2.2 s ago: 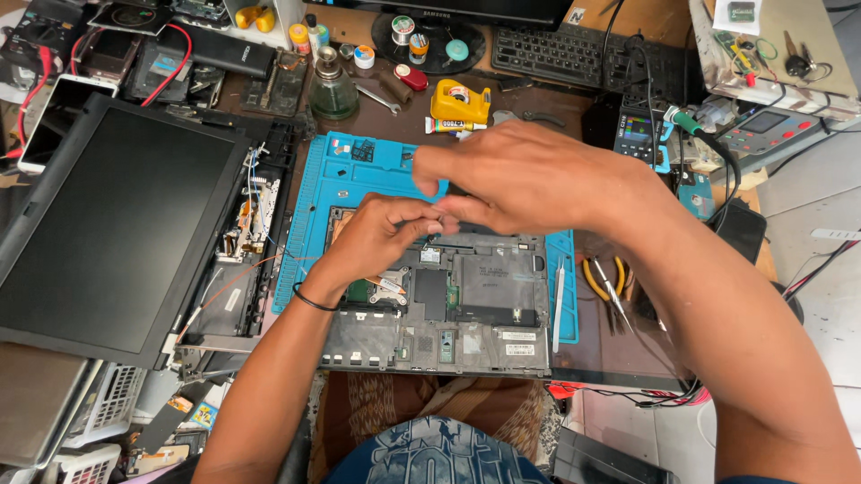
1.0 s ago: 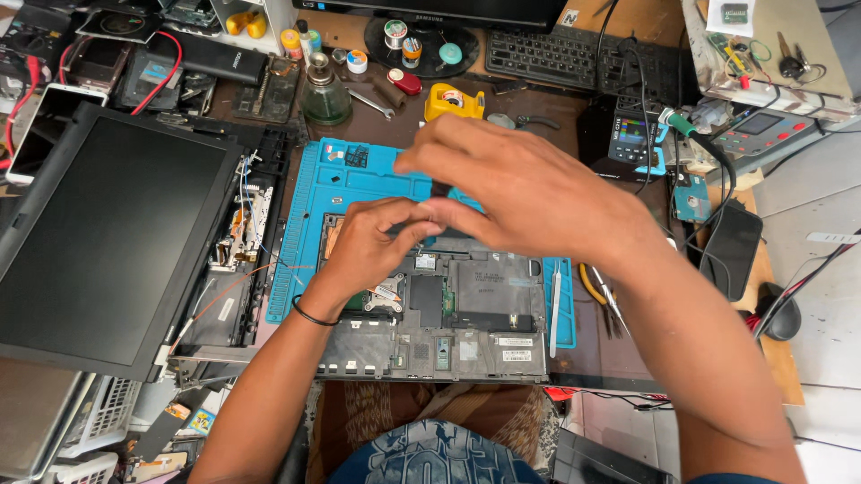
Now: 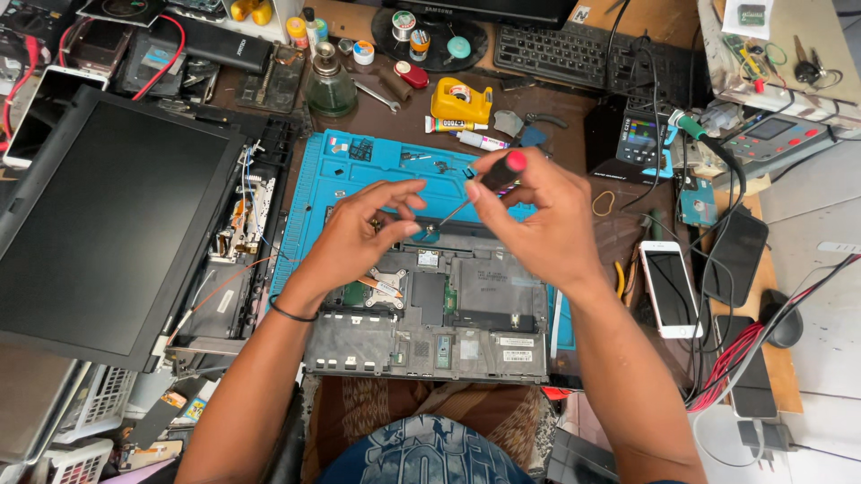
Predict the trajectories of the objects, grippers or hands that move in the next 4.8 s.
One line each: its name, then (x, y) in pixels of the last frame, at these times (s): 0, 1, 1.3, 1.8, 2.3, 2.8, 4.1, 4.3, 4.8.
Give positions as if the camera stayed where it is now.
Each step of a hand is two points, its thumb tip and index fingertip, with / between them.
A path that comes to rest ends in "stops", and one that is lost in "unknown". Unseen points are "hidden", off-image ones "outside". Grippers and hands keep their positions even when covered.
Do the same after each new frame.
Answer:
red and black screwdriver: (482, 190) (579, 224) (574, 221) (574, 223) (571, 225) (561, 233) (606, 249) (648, 277) (678, 326)
small white-labelled wireless card: (428, 258) (428, 258) (428, 258) (428, 258) (428, 258) (428, 259) (436, 249) (428, 223) (347, 165)
left hand: (416, 231)/(424, 188) (417, 269)/(418, 252) (416, 268)/(413, 252) (416, 270)/(413, 255) (416, 269)/(414, 252) (418, 269)/(426, 249) (423, 243)/(425, 243) (408, 210)/(415, 216) (330, 155)/(345, 160)
right hand: (475, 188)/(479, 168) (596, 210)/(597, 207) (592, 205)/(594, 204) (591, 207)/(594, 206) (589, 212)/(591, 210) (579, 223)/(599, 213) (632, 239)/(660, 227) (674, 270)/(702, 261) (713, 325)/(738, 323)

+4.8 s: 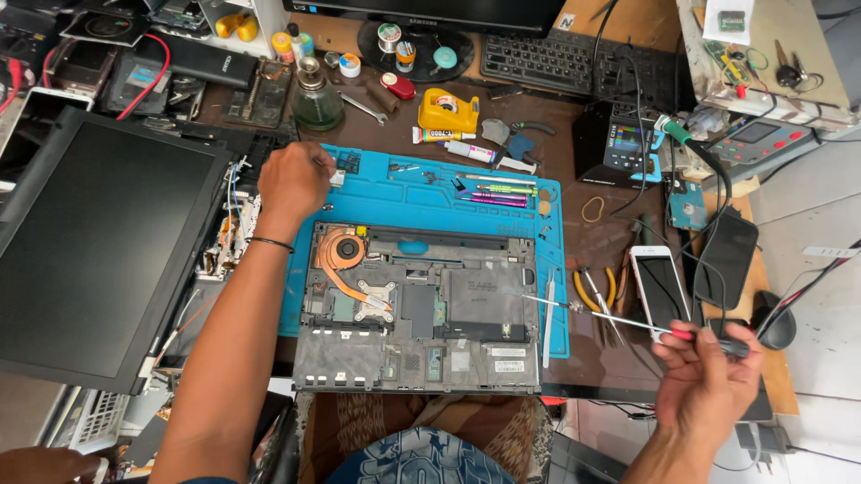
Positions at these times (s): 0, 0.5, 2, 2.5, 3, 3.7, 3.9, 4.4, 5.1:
red and black screwdriver: (671, 332) (663, 324) (578, 304) (578, 304) (587, 307) (725, 270) (597, 218) (385, 177) (369, 234)
left hand: (319, 168)/(334, 172) (337, 175)/(340, 175) (307, 341)/(304, 318) (312, 323)/(307, 304) (314, 294)/(306, 270) (308, 256)/(311, 232) (312, 256)/(315, 233) (310, 257)/(315, 241) (303, 253)/(312, 240)
right hand: (705, 331)/(730, 328) (685, 341)/(708, 358) (559, 340)/(557, 329) (550, 345)/(552, 340) (593, 330)/(611, 333) (756, 316)/(743, 265) (658, 194)/(650, 199) (390, 162)/(402, 144) (364, 233)/(355, 223)

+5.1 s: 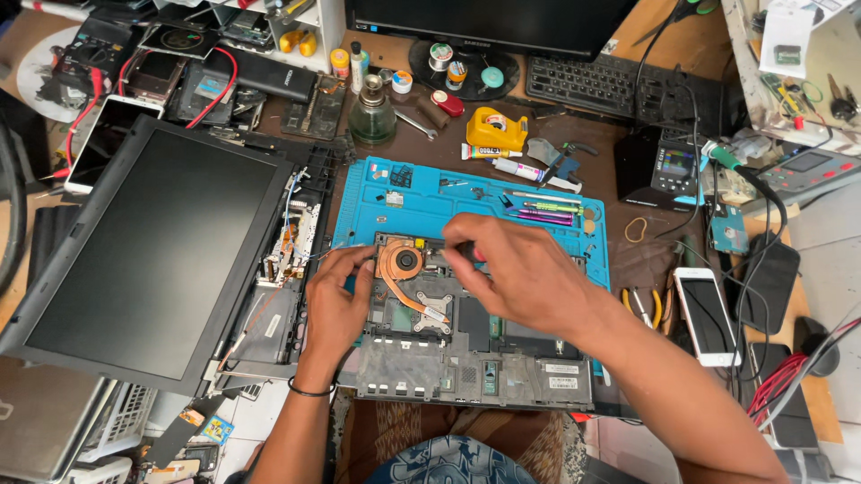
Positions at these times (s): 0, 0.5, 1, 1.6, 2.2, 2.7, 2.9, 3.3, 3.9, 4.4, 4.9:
red and black screwdriver: (467, 250) (486, 207) (738, 289) (655, 312) (627, 331) stops
silver metal tweezers: (642, 309) (642, 309) (642, 309) (642, 309) (642, 309) (638, 307) (635, 305) (598, 260) (439, 225) (438, 231) hidden
left hand: (367, 263)/(375, 250) (399, 239)/(417, 217) (400, 250)/(412, 227) (399, 251)/(409, 233) (385, 243)/(402, 231) (365, 238)/(382, 220) (363, 240)/(381, 218) (369, 250)/(387, 221) (373, 247)/(393, 223) (378, 248)/(397, 227) (392, 214)/(415, 198)
right hand: (454, 249)/(451, 239) (470, 202)/(477, 194) (724, 305)/(756, 325) (629, 354)/(631, 338) (643, 341)/(657, 335) (642, 333)/(653, 313) (640, 326)/(649, 319) (582, 281)/(628, 231) (438, 240)/(435, 206) (435, 241)/(431, 219) (426, 232)/(441, 221)

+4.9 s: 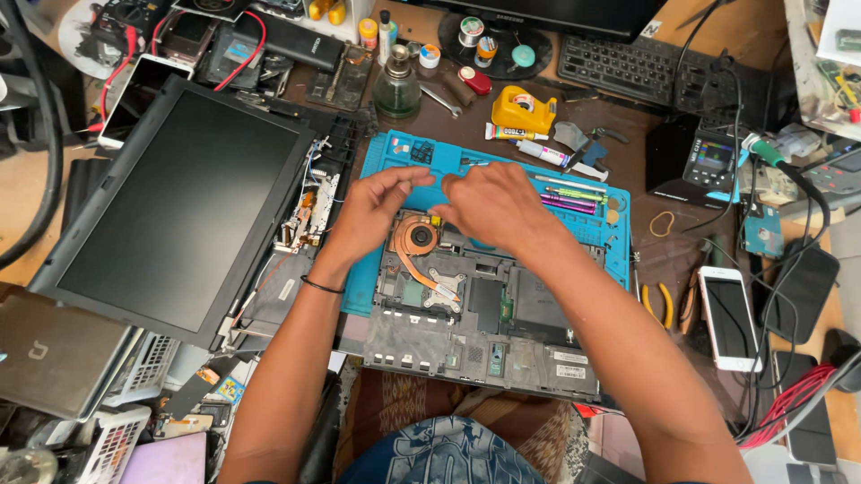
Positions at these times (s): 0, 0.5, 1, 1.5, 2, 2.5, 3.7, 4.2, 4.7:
silver metal tweezers: hidden hidden hidden hidden hidden hidden (444, 215) (472, 220) (516, 250)
left hand: (409, 187)/(433, 172) (444, 220)/(457, 206) (457, 224)/(448, 204) (407, 192)/(426, 176) (412, 210)/(435, 196) (413, 208)/(435, 198) (422, 220)/(439, 212) (445, 241)/(456, 241) (443, 239)/(454, 234)
right hand: (442, 208)/(458, 198) (442, 207)/(464, 205) (437, 213)/(455, 206) (440, 203)/(433, 194) (442, 201)/(443, 201) (447, 202)/(445, 191) (457, 202)/(453, 187) (489, 239)/(481, 224) (504, 251)/(495, 242)

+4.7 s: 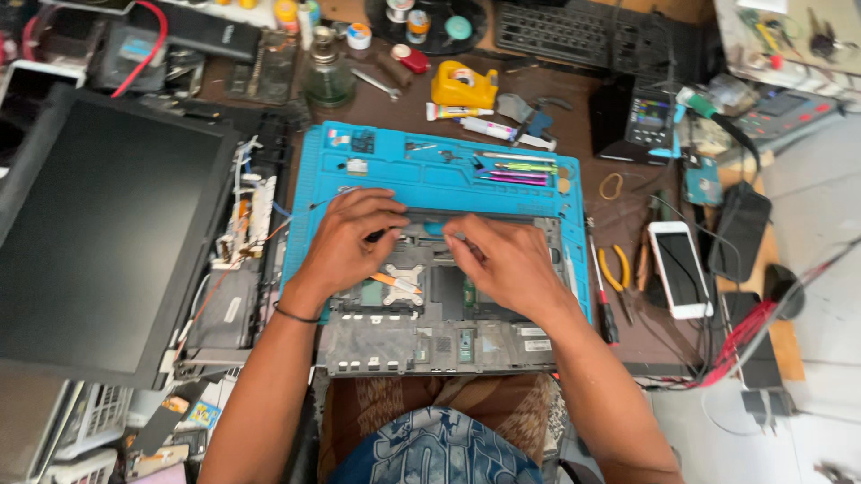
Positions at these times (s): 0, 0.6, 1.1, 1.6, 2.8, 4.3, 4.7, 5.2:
red and black screwdriver: (601, 294) (601, 294) (635, 293) (472, 410) (397, 236) (397, 236) (398, 232) (397, 256)
silver metal tweezers: (464, 242) (643, 273) (612, 298) (612, 298) (612, 298) (612, 298) (612, 298) hidden
left hand: (395, 234)/(406, 228) (391, 224)/(403, 220) (382, 218)/(396, 213) (384, 254)/(407, 234) (400, 257)/(416, 250) (406, 248)/(419, 236) (418, 244)/(396, 249) (411, 252)/(413, 248)
right hand: (457, 241)/(447, 233) (625, 286)/(633, 280) (633, 293)/(650, 294) (604, 266)/(658, 261) (391, 222)/(461, 185) (402, 225)/(407, 189) (401, 210)/(440, 159) (404, 240)/(376, 201)

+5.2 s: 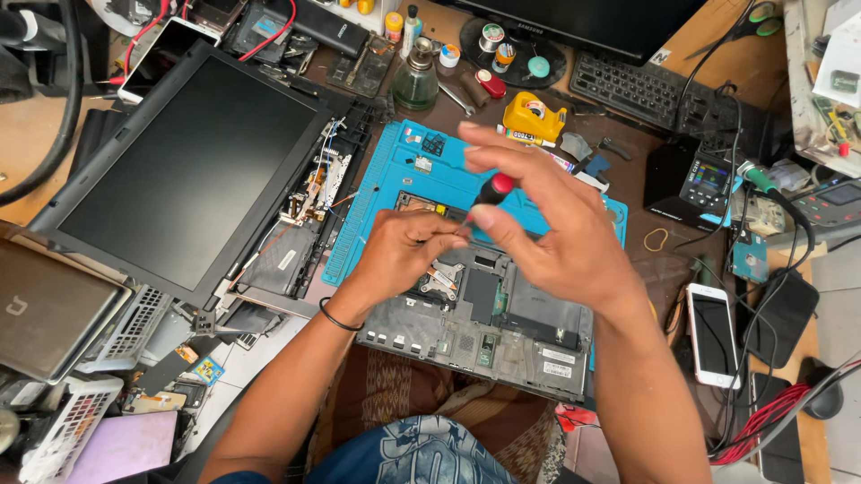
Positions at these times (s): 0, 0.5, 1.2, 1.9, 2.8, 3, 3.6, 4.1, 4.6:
red and black screwdriver: (483, 203) (509, 231) (511, 248) (509, 257) (517, 257) (519, 254) (510, 266) (518, 250) (515, 243)
left hand: (464, 237)/(467, 235) (496, 271)/(478, 265) (498, 284)/(479, 277) (496, 291)/(480, 287) (501, 289)/(485, 284) (503, 286)/(490, 283) (488, 295)/(491, 293) (491, 285)/(481, 279) (497, 289)/(473, 278)
right hand: (482, 202)/(467, 165) (504, 202)/(502, 189) (509, 220)/(510, 208) (505, 246)/(510, 222) (517, 236)/(525, 221) (517, 233)/(530, 220) (502, 273)/(519, 264) (490, 272)/(514, 198) (506, 241)/(517, 227)

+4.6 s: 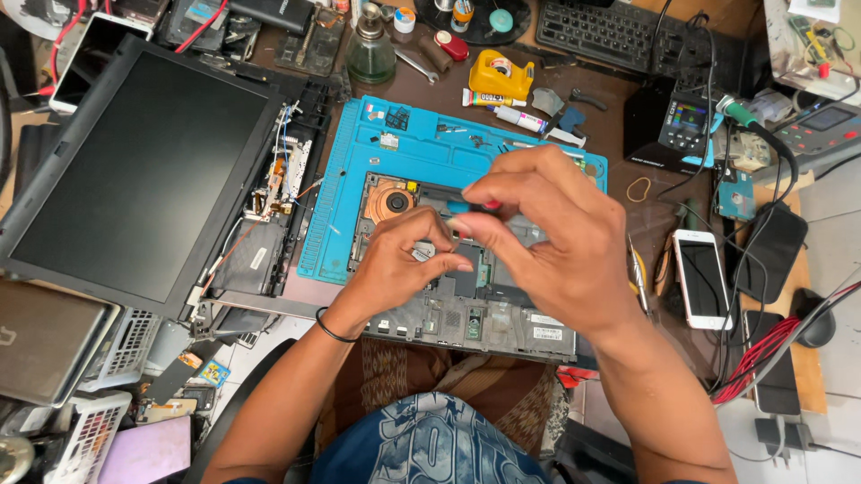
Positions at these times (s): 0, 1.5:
red and black screwdriver: (478, 215) (490, 229)
left hand: (470, 264)/(444, 255) (461, 258)/(474, 251)
right hand: (460, 216)/(470, 199) (470, 240)/(458, 194)

